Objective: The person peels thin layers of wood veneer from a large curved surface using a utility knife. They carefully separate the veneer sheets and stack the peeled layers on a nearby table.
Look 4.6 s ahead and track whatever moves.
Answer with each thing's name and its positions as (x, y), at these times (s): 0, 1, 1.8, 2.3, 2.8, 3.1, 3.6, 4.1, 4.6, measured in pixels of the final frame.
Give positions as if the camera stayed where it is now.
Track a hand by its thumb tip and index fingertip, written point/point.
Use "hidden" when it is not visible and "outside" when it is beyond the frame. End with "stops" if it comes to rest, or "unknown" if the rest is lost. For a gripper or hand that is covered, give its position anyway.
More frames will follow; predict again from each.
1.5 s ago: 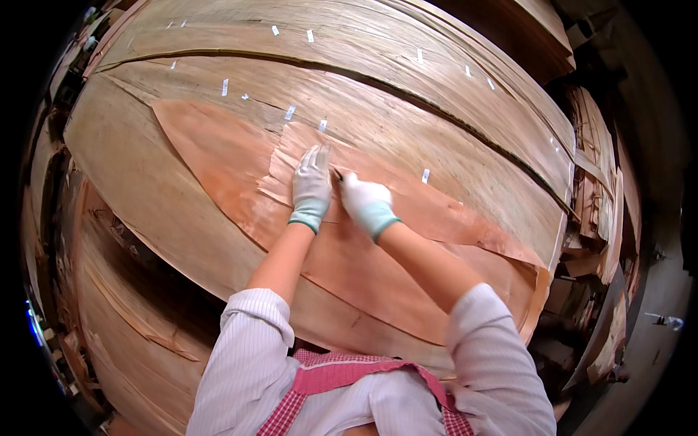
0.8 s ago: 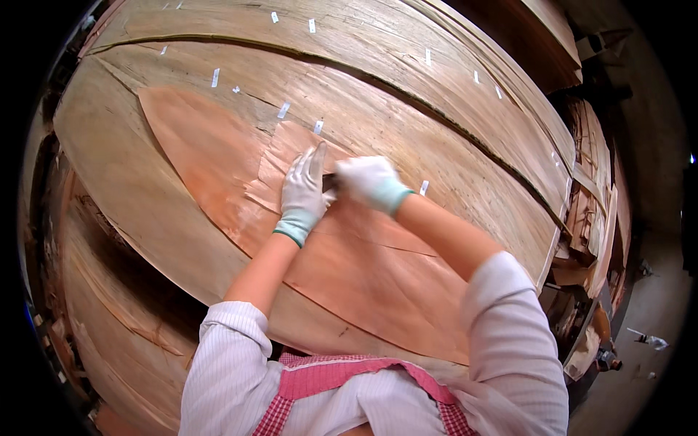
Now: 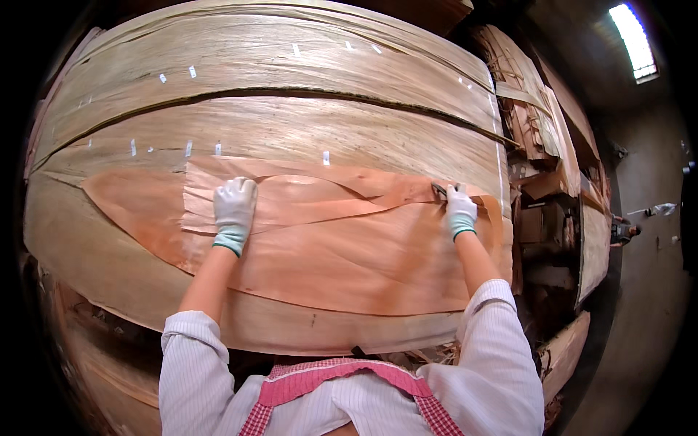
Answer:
dark utility knife: (440, 193) (589, 265) hidden hidden (317, 123) outside outside (287, 318) (318, 387)
reddish veneer offcut: (344, 191) (407, 182) (412, 395) hidden hidden hidden hidden hidden hidden
long white tape strip: hidden hidden hidden hidden hidden hidden outside (205, 55) (193, 309)
left hand: (253, 188)/(249, 182) (231, 184)/(241, 171) unknown
right hand: (454, 200)/(450, 190) (586, 262)/(600, 246) (450, 418)/(447, 422) (503, 335)/(497, 330) (308, 94)/(304, 95) outside outside (273, 293)/(271, 294) (313, 381)/(314, 379)

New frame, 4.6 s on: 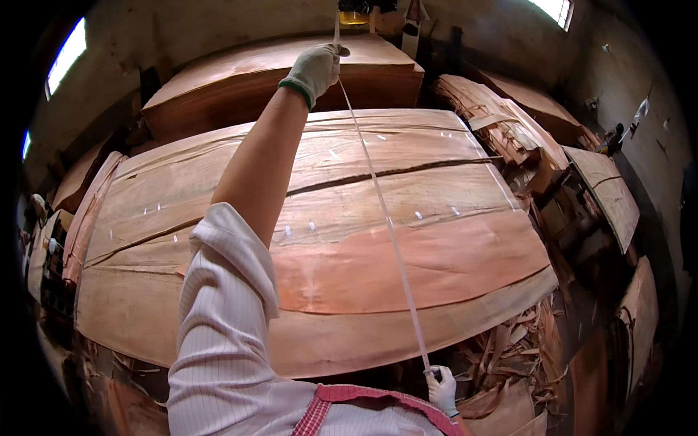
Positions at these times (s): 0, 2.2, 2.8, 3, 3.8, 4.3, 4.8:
dark utility knife: (435, 376) (205, 301) (206, 300) (206, 300) (290, 315) (484, 395) (412, 323)
long white tape strip: (387, 218) (189, 307) (189, 305) (191, 305) (269, 337) (410, 398) (385, 318)
left hand: (338, 47)/(348, 51) (186, 269)/(183, 268) (184, 267)/(182, 266) (187, 270)/(182, 261) (267, 323)/(271, 304) (284, 316)/(284, 302) (377, 313)/(381, 310)
right hand: (429, 373)/(429, 371) (198, 302)/(202, 308) (198, 302)/(202, 308) (201, 300)/(206, 303) (288, 313)/(294, 316) (474, 388)/(481, 384) (396, 321)/(402, 315)

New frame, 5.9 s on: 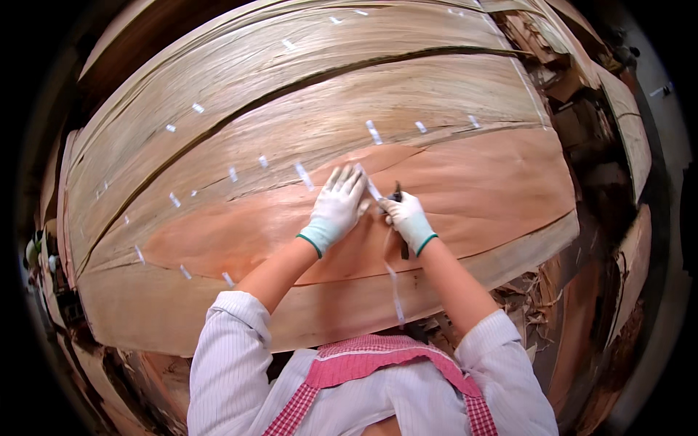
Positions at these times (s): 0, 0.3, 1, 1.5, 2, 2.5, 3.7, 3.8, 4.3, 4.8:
dark utility knife: (399, 207) (447, 164) (551, 281) (489, 248) (549, 291) (566, 280) (565, 200) (573, 200) (570, 214) (566, 228)
long white tape strip: (387, 245) (439, 229) (485, 305) (484, 251) (532, 300) (560, 255) (554, 190) (566, 198) (565, 215) (560, 230)
left hand: (358, 198)/(356, 175) (389, 185)/(387, 160) (445, 232)/(452, 213) (470, 261)/(487, 248) (521, 280)/(527, 263) (555, 218)/(556, 218) (551, 186)/(551, 162) (550, 182)/(550, 163) (558, 226)/(560, 213) (557, 228)/(558, 214)
right hand: (381, 200)/(384, 203) (428, 160)/(431, 168) (545, 270)/(544, 271) (484, 251)/(487, 253) (545, 285)/(544, 286) (562, 277)/(559, 280) (564, 203)/(564, 203) (569, 204)/(570, 205) (567, 220)/(569, 220) (560, 228)/(559, 232)

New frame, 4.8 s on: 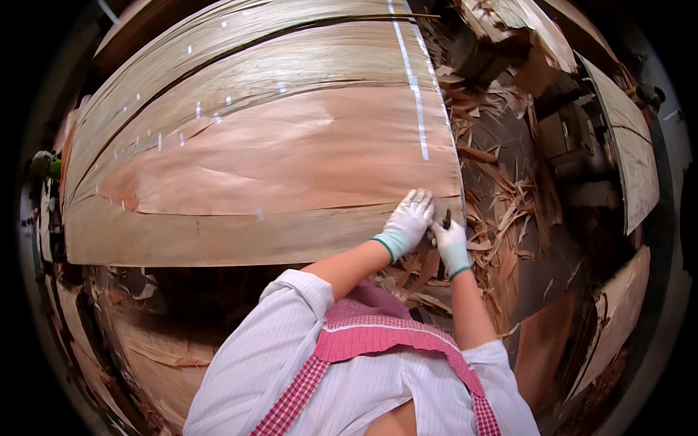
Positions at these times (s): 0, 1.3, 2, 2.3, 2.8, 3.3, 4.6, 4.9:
dark utility knife: (446, 222) (281, 184) (236, 184) (307, 96) (480, 233) (548, 294) (525, 90) hidden
left hand: (425, 218)/(430, 200) (204, 231)/(187, 231) (213, 222)/(204, 207) (285, 116)/(282, 92) (269, 30)/(258, 11) unknown
right hand: (433, 219)/(434, 226) (278, 191)/(282, 189) (231, 190)/(239, 190) (301, 101)/(311, 102) (477, 210)/(472, 215) (547, 288)/(545, 289) (522, 91)/(523, 94) (517, 69)/(517, 70)

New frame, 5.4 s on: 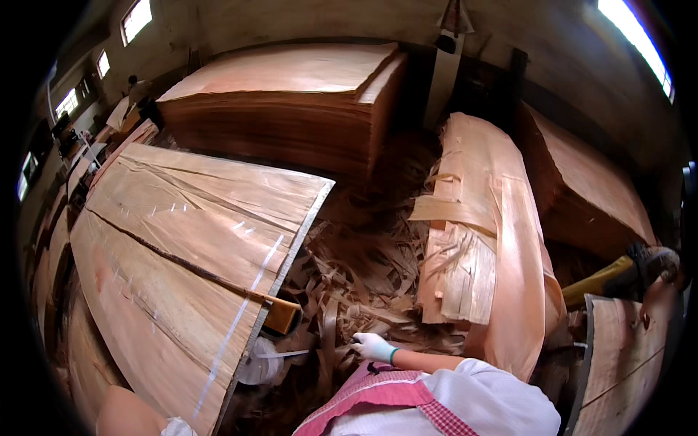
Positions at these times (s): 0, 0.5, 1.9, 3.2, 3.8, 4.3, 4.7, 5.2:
dark utility knife: hidden hidden (208, 362) (198, 319) (196, 287) (205, 280) (177, 225) (139, 150)
large patched veneer sheet: (174, 262) (174, 262) (163, 289) (176, 248) (198, 247) (163, 241) (175, 237) (206, 197)
narrow ragged veneer scrap: hidden hidden hidden (155, 381) (155, 381) (155, 381) (155, 381) (144, 365)
left hand: (305, 329)/(293, 306) (251, 327)/(231, 312) (168, 409)/(168, 412) (229, 355)/(236, 359) (206, 347)/(189, 343) (215, 344)/(213, 345) (211, 388)/(195, 401) (217, 354)/(198, 361)
right hand: (347, 345)/(354, 345) (306, 292)/(309, 290) (188, 372)/(202, 372) (188, 328)/(195, 331) (194, 300)/(199, 302) (204, 291)/(205, 290) (177, 235)/(178, 235) (145, 157)/(140, 155)

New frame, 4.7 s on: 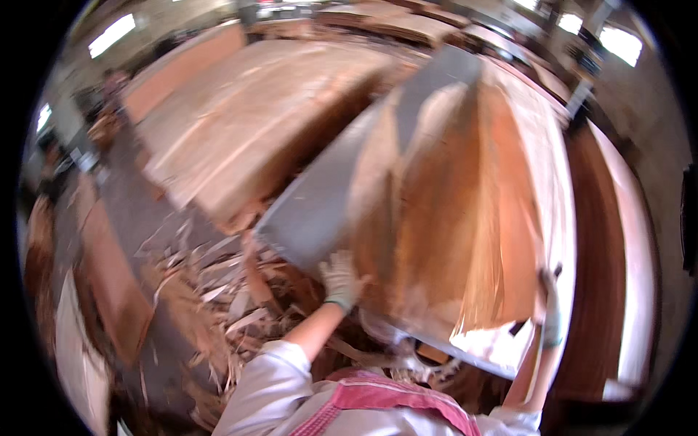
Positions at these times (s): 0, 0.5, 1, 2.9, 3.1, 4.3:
dark utility knife: (556, 272) (635, 236) (640, 239) (627, 344) (642, 351) hidden
large patched veneer sheet: (507, 207) (557, 249) (565, 251) (601, 306) (613, 308) (646, 325)
narrow ragged veneer scrap: (371, 196) (387, 188) (391, 213) (446, 204) (446, 204) hidden
wide ragged veneer scrap: (425, 185) (425, 185) (466, 212) (452, 188) stops
left hand: (367, 274)/(349, 249) (408, 289)/(399, 262) (410, 303)/(402, 273) (398, 333)/(382, 317) (503, 340)/(498, 322) (581, 341)/(578, 334)
right hand: (549, 276)/(545, 267) (630, 251)/(628, 233) (639, 255)/(634, 231) (623, 341)/(616, 343) (639, 348)/(637, 342) unknown

